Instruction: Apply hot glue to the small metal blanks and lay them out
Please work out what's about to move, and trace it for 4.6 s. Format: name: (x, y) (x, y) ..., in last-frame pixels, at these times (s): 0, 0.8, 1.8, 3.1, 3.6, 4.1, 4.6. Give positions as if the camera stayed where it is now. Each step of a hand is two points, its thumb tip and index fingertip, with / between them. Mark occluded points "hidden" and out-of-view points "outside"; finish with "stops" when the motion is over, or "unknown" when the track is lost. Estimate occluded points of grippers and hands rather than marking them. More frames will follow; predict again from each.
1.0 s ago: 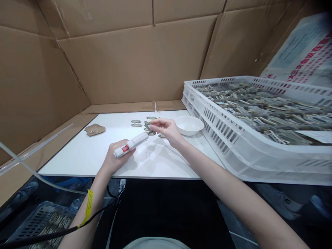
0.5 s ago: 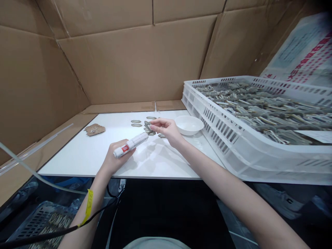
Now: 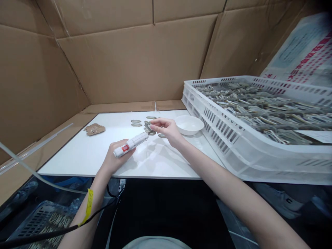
small oval metal blank: (148, 126) (149, 125) (149, 125) (150, 125) (150, 125) (151, 124) (154, 121)
right hand: (149, 127)/(150, 124) (150, 126)/(151, 124) (150, 125)/(151, 123) (150, 125)/(152, 123) (150, 124)/(152, 122) (152, 122)/(153, 121) (153, 120)/(155, 119)

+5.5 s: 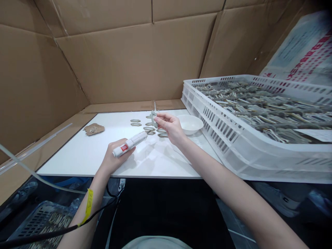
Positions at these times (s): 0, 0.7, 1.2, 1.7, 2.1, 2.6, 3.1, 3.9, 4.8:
white hot glue gun: (130, 144) (127, 140) (119, 136) (117, 135) (117, 136) (117, 135) (117, 135) (128, 141) (129, 141)
small oval metal blank: (154, 120) (153, 121) (149, 125) (146, 137) stops
small oval metal blank: (136, 124) (136, 124) (136, 124) (136, 124) (136, 124) (134, 122) (135, 121) (146, 128) (145, 128)
left hand: (134, 148)/(125, 154) (131, 145)/(124, 151) (126, 140)/(121, 146) (125, 138)/(121, 143) (123, 138)/(121, 143) (123, 138)/(122, 142) (124, 139)/(121, 143) (132, 144)/(123, 152) (132, 144)/(124, 151)
right hand: (154, 118)/(155, 116) (154, 119)/(154, 117) (148, 125)/(149, 123) (146, 137)/(145, 137) (149, 131)/(147, 133) (135, 124)/(136, 124) (139, 124)/(138, 122) (144, 128)/(149, 129) (144, 129)/(148, 131)

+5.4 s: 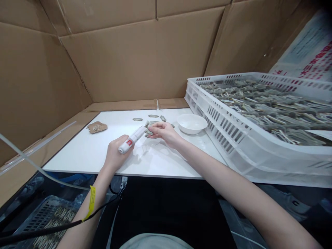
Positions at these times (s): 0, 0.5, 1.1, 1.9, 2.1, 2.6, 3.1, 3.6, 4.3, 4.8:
small oval metal blank: (148, 127) (148, 128) (148, 128) (148, 127) (148, 126) (148, 127) (150, 125) (153, 122) (157, 117) (153, 122)
right hand: (147, 128)/(151, 130) (147, 127)/(151, 130) (147, 127)/(151, 130) (147, 126)/(151, 130) (147, 127)/(151, 129) (147, 127)/(151, 129) (148, 126)/(153, 128) (151, 123)/(154, 123) (156, 117)/(158, 116) (152, 122)/(154, 120)

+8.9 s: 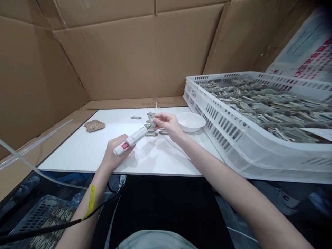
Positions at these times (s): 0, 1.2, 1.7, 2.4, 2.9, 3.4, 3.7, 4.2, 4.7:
white hot glue gun: (131, 141) (131, 137) (120, 131) (115, 130) (115, 131) (119, 133) (124, 137) (132, 139) (131, 139)
small oval metal blank: (151, 120) (154, 115) (152, 118) (131, 133) stops
small oval metal blank: (136, 118) (136, 118) (136, 118) (136, 118) (135, 118) (136, 119) (144, 124) (148, 126) (147, 126)
left hand: (133, 144)/(126, 150) (131, 141)/(124, 147) (123, 135)/(118, 143) (119, 133)/(118, 139) (121, 133)/(118, 140) (124, 136)/(119, 144) (128, 139)/(121, 147) (130, 144)/(125, 150) (130, 143)/(127, 148)
right hand: (152, 119)/(153, 119) (156, 115)/(157, 113) (153, 118)/(154, 116) (134, 132)/(133, 133) (136, 120)/(137, 116) (132, 120)/(133, 120) (142, 126)/(146, 125) (146, 125)/(149, 126) (146, 125)/(149, 127)

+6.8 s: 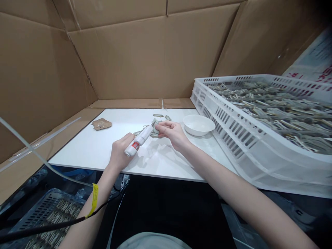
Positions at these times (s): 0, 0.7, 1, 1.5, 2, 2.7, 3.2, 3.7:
white hot glue gun: (139, 140) (132, 135) (133, 136) (137, 140) (139, 143) stops
small oval metal blank: (155, 127) (158, 124) (162, 120) (166, 114) (167, 114) (159, 125) stops
right hand: (154, 126)/(157, 127) (159, 123)/(161, 124) (162, 120)/(163, 120) (166, 116)/(167, 114) (167, 115)/(169, 113) (159, 124)/(161, 122) stops

